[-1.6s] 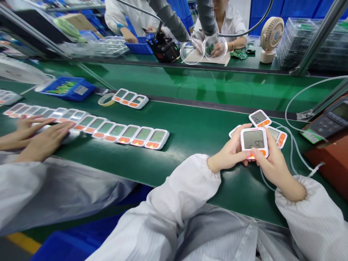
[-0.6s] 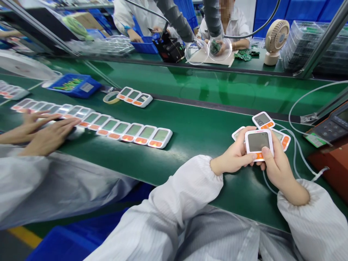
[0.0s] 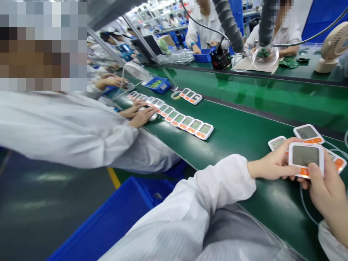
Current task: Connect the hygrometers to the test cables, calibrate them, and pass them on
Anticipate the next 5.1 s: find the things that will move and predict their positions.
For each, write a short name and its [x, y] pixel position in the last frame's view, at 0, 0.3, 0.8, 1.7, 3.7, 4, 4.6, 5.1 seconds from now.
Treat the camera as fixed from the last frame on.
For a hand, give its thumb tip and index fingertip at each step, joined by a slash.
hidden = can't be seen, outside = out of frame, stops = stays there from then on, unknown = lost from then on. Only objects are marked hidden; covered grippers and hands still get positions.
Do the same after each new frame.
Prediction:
white and orange hygrometer: [306, 159] [308, 160] [308, 160] [309, 161] [301, 175] stops
translucent test cable: [306, 209] [306, 208] [307, 208] [307, 210] [318, 207] stops

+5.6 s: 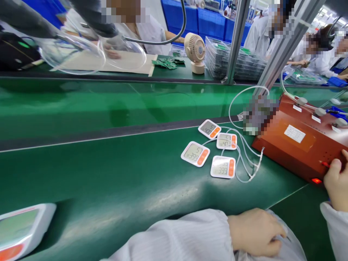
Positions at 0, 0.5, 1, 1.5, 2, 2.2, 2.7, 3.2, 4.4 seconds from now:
left hand: [281, 250]/[284, 240] [280, 251]/[283, 241] [275, 243]/[281, 235] [276, 247]/[280, 236] [277, 249]/[281, 237] [278, 250]/[280, 238] [275, 248]/[279, 239] [271, 240]/[278, 240] [270, 239]/[278, 239]
right hand: [335, 160]/[346, 147] [334, 159]/[344, 147] [333, 159]/[342, 150] [339, 163]/outside [338, 164]/outside [337, 164]/outside [341, 164]/[347, 155] [336, 160]/[341, 154] [344, 166]/[341, 159]

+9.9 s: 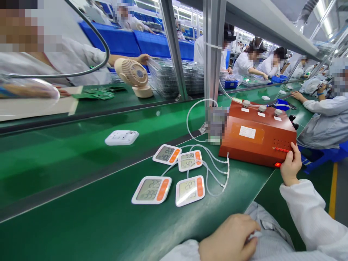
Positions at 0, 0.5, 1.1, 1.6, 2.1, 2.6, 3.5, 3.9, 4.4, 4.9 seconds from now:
white and orange hygrometer: [167, 154] [167, 154] [167, 154] [167, 154] [169, 155] [169, 153] [167, 163] [167, 165] [166, 162] [153, 161]
left hand: [256, 246]/[262, 239] [255, 245]/[262, 239] [235, 210]/[244, 208] [122, 177]/[122, 174] [164, 164]/[155, 157] [162, 162]/[156, 163] [169, 168]/[154, 155] [173, 170]/[165, 167] [169, 167]/[158, 160] [155, 166]/[140, 161]
right hand: [291, 152]/[291, 143] [291, 152]/[291, 144] [285, 154]/[281, 148] [171, 164]/[166, 155] [174, 167]/[171, 154] [169, 173]/[163, 172] [177, 160]/[168, 153] [174, 159]/[169, 162] [178, 160]/[175, 151] [179, 174]/[180, 159]

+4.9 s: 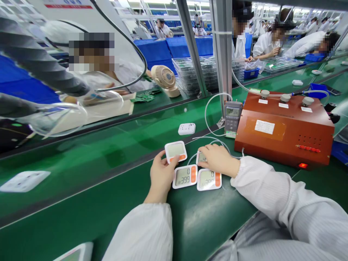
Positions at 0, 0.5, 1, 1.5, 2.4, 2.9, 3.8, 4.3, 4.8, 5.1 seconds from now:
white and orange hygrometer: [185, 176] [185, 176] [185, 176] [185, 176] [185, 176] [185, 176] [181, 183] [182, 174] [185, 166] [187, 165]
white and orange hygrometer: [176, 152] [181, 153] [198, 148] stops
white and orange hygrometer: [203, 157] [200, 154] [198, 162] [191, 159] [193, 159] [153, 160] [172, 156] [180, 151] stops
left hand: [180, 155]/[169, 150] [182, 158]/[180, 154] [199, 165]/[197, 159] [188, 160]/[189, 157] [191, 161]/[190, 158] [158, 155]/[151, 152] [172, 158]/[170, 152] [172, 160]/[174, 158] [191, 167]/[193, 162] [194, 168]/[193, 159]
right hand: [198, 163]/[199, 150] [195, 159]/[199, 151] [201, 152]/[191, 146] [200, 152]/[192, 152] [205, 153]/[205, 153] [187, 176]/[185, 166] [189, 202]/[177, 180] [187, 189]/[181, 158] [200, 158]/[193, 158] [203, 158]/[202, 161]

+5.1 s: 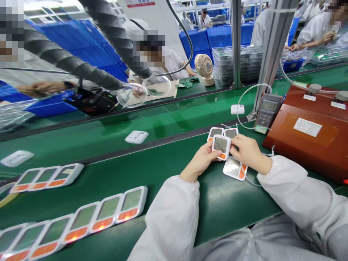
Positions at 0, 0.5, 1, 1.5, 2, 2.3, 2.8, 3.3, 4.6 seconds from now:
white and orange hygrometer: [235, 168] [235, 168] [229, 166] [217, 145] [207, 137] [185, 136] [184, 138] [183, 139] [183, 110]
white and orange hygrometer: [221, 147] [191, 133] [200, 137] [199, 137] [199, 137] [199, 137] [203, 135] [202, 138] [200, 103]
translucent test cable: [253, 183] [253, 183] [250, 190] [247, 180] [234, 186] stops
left hand: [224, 152]/[223, 144] [198, 138]/[191, 134] [203, 138]/[204, 139] [219, 147]/[218, 144] [211, 142]/[209, 135] [184, 138]/[184, 136] [205, 138]/[193, 128] [204, 150]/[197, 136] [200, 108]/[197, 108]
right hand: [231, 146]/[230, 148] [223, 166]/[226, 156] [222, 166]/[227, 160] [226, 147]/[222, 148] [227, 151]/[224, 147] [229, 147]/[230, 133] [227, 151]/[226, 135] [227, 149]/[225, 136] [226, 146]/[224, 134]

